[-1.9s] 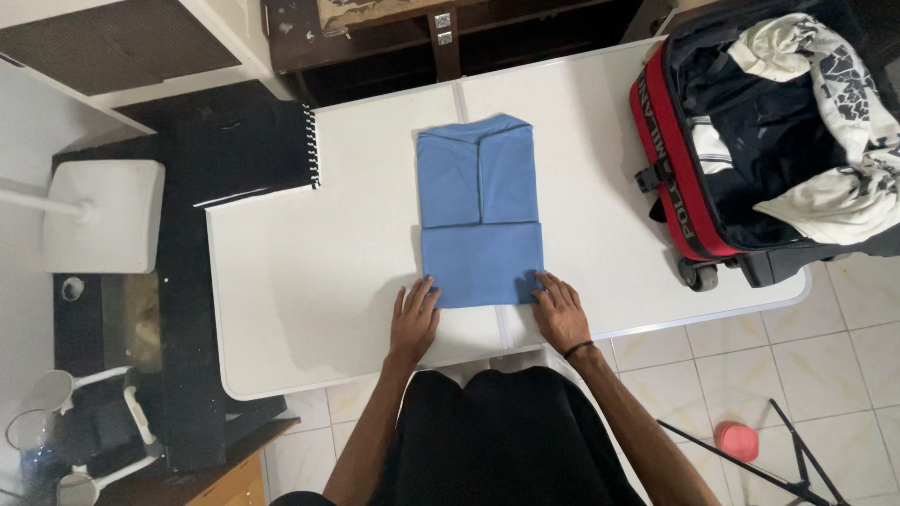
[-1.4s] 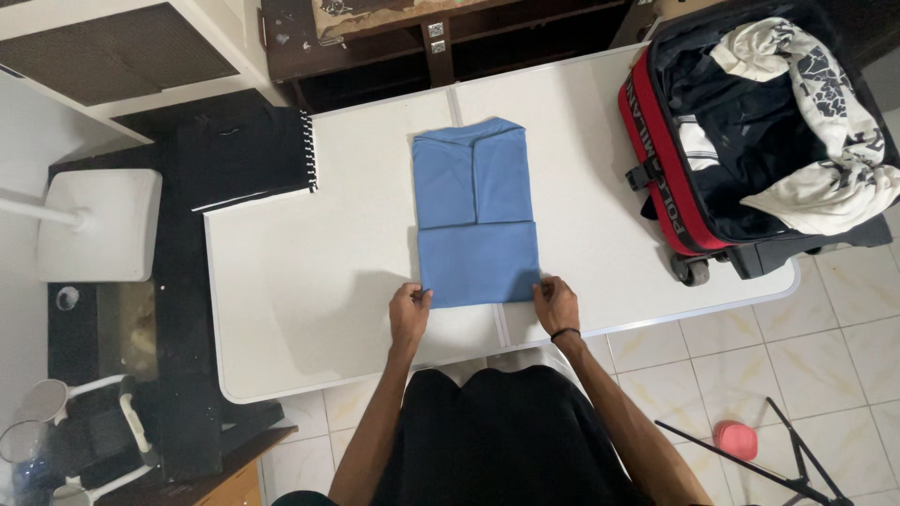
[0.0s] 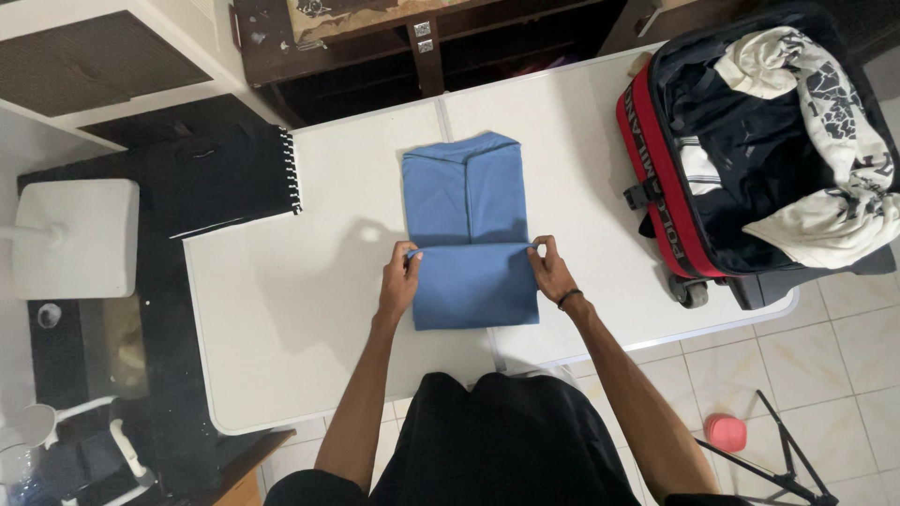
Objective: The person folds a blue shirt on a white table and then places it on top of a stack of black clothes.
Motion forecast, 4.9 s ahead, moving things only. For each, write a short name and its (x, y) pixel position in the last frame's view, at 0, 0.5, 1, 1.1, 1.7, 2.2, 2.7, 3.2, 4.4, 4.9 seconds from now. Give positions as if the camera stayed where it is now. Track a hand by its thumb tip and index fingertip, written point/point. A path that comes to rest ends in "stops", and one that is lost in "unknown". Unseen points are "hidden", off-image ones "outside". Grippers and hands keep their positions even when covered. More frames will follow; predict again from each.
left hand: (419, 253)/(413, 251) (413, 256)/(402, 239) (450, 283)/(435, 254) (447, 283)/(430, 254) (464, 270)/(456, 242) (451, 313)/(437, 279) (435, 332)/(431, 307) (426, 338)/(426, 329) (408, 207)/(412, 200) (401, 195)/(401, 188)
right hand: (531, 250)/(535, 247) (522, 256)/(535, 240) (501, 276)/(511, 245) (505, 275)/(516, 244) (495, 256)/(502, 229) (513, 304)/(523, 270) (540, 323)/(535, 312) (545, 334)/(544, 328) (532, 198)/(530, 194) (515, 177)/(516, 178)

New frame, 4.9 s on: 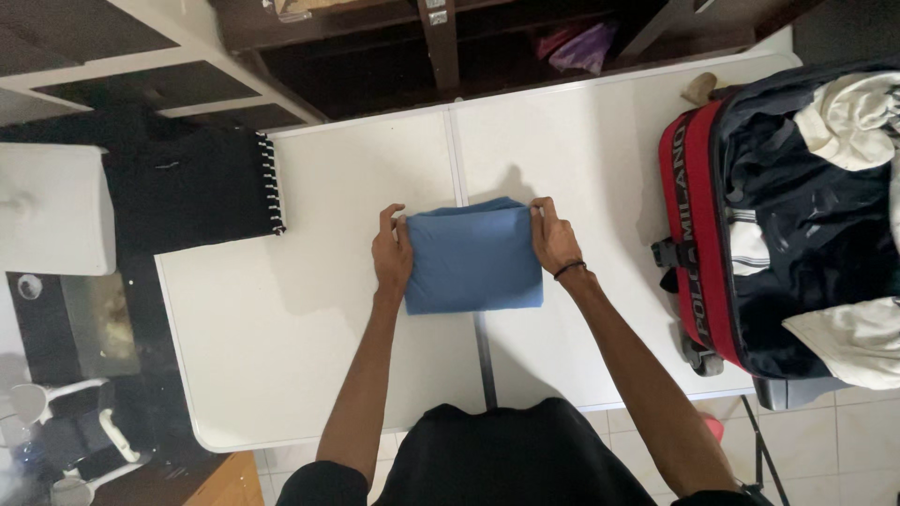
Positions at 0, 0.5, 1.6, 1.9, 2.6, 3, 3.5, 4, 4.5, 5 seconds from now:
blue T-shirt: (472, 257) (469, 253) (471, 255) (471, 255) (471, 255) (471, 255) (471, 255) (478, 260) (479, 279) (479, 279)
left hand: (401, 218)/(401, 208) (394, 217)/(385, 208) (472, 251)/(468, 221) (470, 247)/(457, 215) (468, 305)/(460, 274) (450, 314)/(439, 283) (421, 326)/(407, 307) (409, 320)/(407, 316) (459, 345)/(452, 316) (454, 328)/(445, 297)
right hand: (535, 209)/(535, 207) (534, 206)/(542, 199) (486, 251)/(487, 219) (492, 236)/(500, 203) (483, 304)/(495, 266) (508, 306)/(521, 270) (502, 338)/(499, 305) (511, 347)/(514, 314) (490, 349)/(493, 313) (499, 336)/(508, 301)

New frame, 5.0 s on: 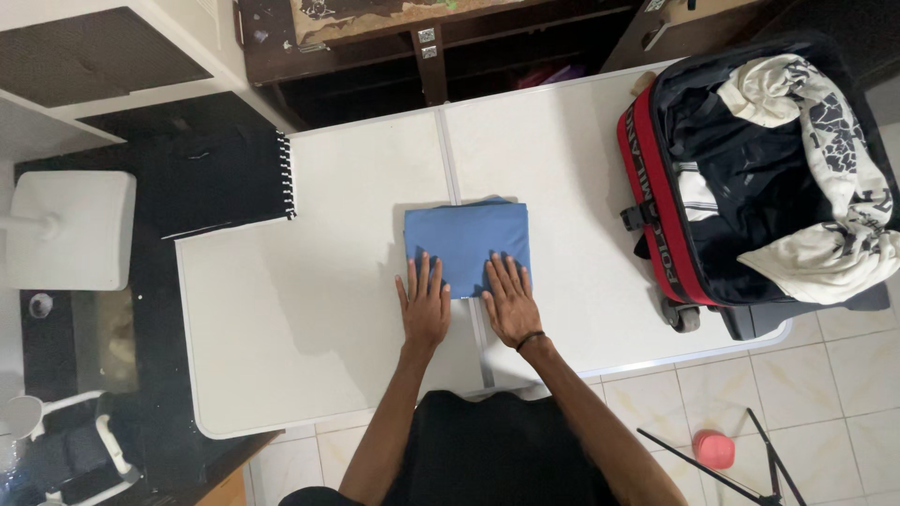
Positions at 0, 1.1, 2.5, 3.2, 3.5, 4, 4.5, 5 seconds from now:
left hand: (447, 288)/(437, 261) (454, 253)/(447, 226) (465, 233)/(457, 205) (464, 270)/(453, 242) (445, 275)/(438, 247) (419, 299)/(401, 273) (422, 305)/(416, 298) (414, 303)/(413, 303)
right hand: (487, 293)/(493, 262) (488, 232)/(496, 203) (481, 233)/(493, 202) (479, 269)/(491, 238) (498, 271)/(511, 241) (525, 278)/(536, 251) (529, 291)/(535, 289) (545, 293)/(544, 295)

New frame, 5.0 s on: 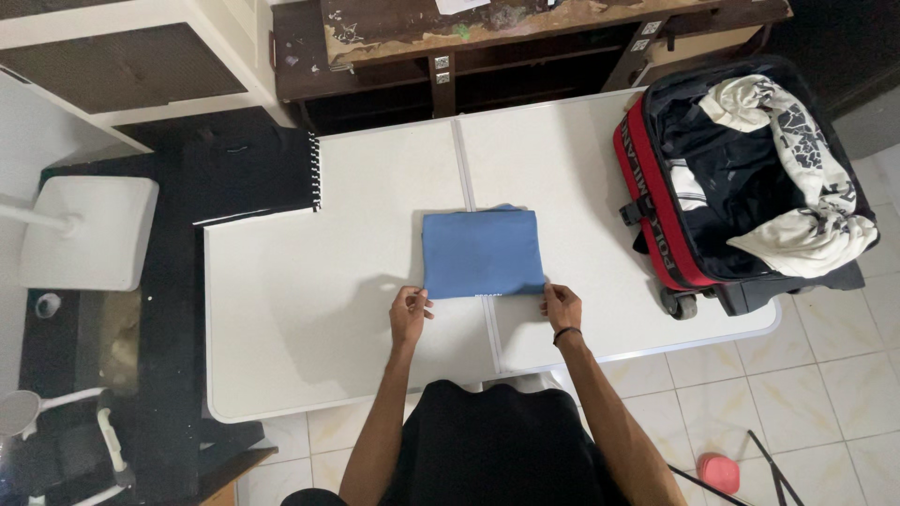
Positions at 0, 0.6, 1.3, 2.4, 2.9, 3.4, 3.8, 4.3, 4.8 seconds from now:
blue T-shirt: (482, 253) (479, 257) (479, 257) (479, 257) (479, 257) (480, 263) (483, 265) (468, 257) (470, 223)
left hand: (425, 289)/(424, 291) (457, 302)/(447, 275) (463, 258)/(455, 234) (433, 252)/(409, 233) (429, 297)/(417, 293) (432, 291)/(427, 295) (432, 288)/(432, 285) (485, 320)/(442, 288) (422, 240)/(421, 223)
right hand: (548, 285)/(546, 289) (487, 296)/(485, 272) (476, 258)/(476, 231) (525, 253)/(536, 227) (508, 309)/(508, 280) (495, 317)/(500, 283) (463, 308)/(460, 272) (457, 245)/(465, 237) (518, 192)/(523, 179)

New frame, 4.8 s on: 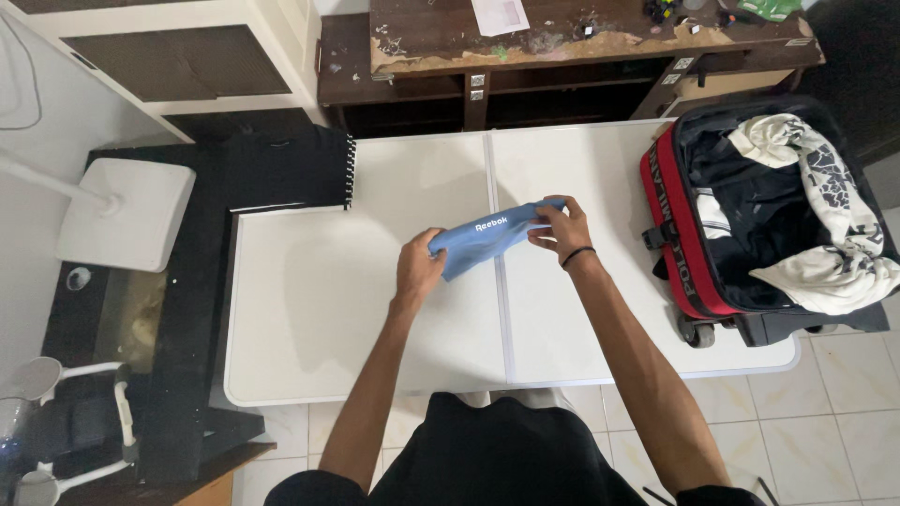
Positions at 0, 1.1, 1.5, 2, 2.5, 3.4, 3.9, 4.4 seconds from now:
blue T-shirt: (492, 236) (480, 272) stops
left hand: (445, 248)/(446, 231) (437, 303)/(427, 297) (442, 292)/(433, 273) (484, 285)/(476, 258) (466, 263)/(454, 239) (481, 262)/(472, 238) (447, 272)/(429, 248) (429, 297)/(411, 279)
right hand: (542, 209)/(547, 198) (536, 304)/(542, 308) (532, 296)/(540, 279) (510, 260)/(523, 236) (489, 263)/(496, 235) (487, 263)/(497, 235) (489, 264)/(500, 235) (450, 257)/(447, 239)

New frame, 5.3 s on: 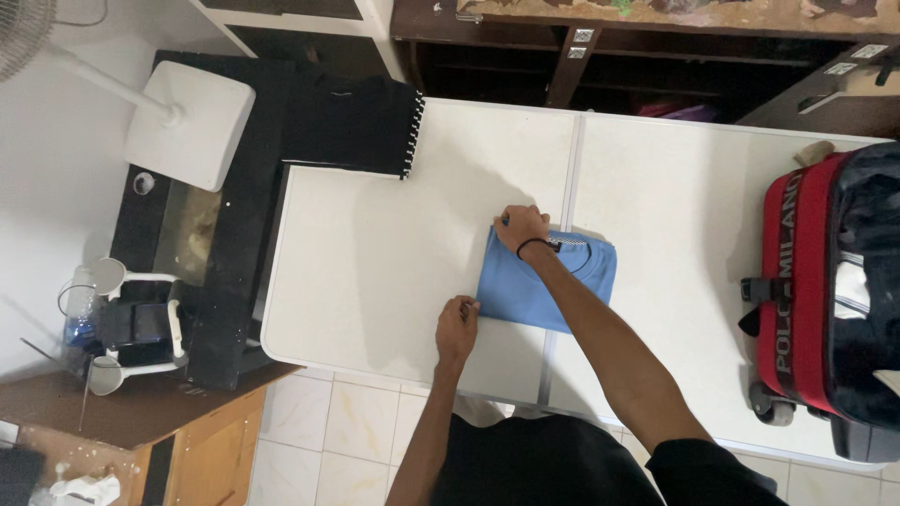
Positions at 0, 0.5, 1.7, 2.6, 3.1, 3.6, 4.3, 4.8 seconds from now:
blue T-shirt: (546, 280) (548, 280) (548, 280) (548, 280) (544, 287) (541, 304) (504, 318) (428, 270)
left hand: (476, 302)/(473, 302) (500, 282)/(493, 258) (539, 295)/(522, 260) (479, 304)/(473, 284) (476, 305)/(471, 297) (483, 315)/(478, 314) (452, 334)/(446, 317) (373, 287)/(367, 270)
right hand: (495, 221)/(504, 225) (546, 238)/(551, 224) (557, 293)/(588, 264) (588, 324)/(610, 306) (586, 330)/(609, 319) (587, 334)/(584, 330) (549, 316)/(553, 303) (473, 262)/(484, 243)

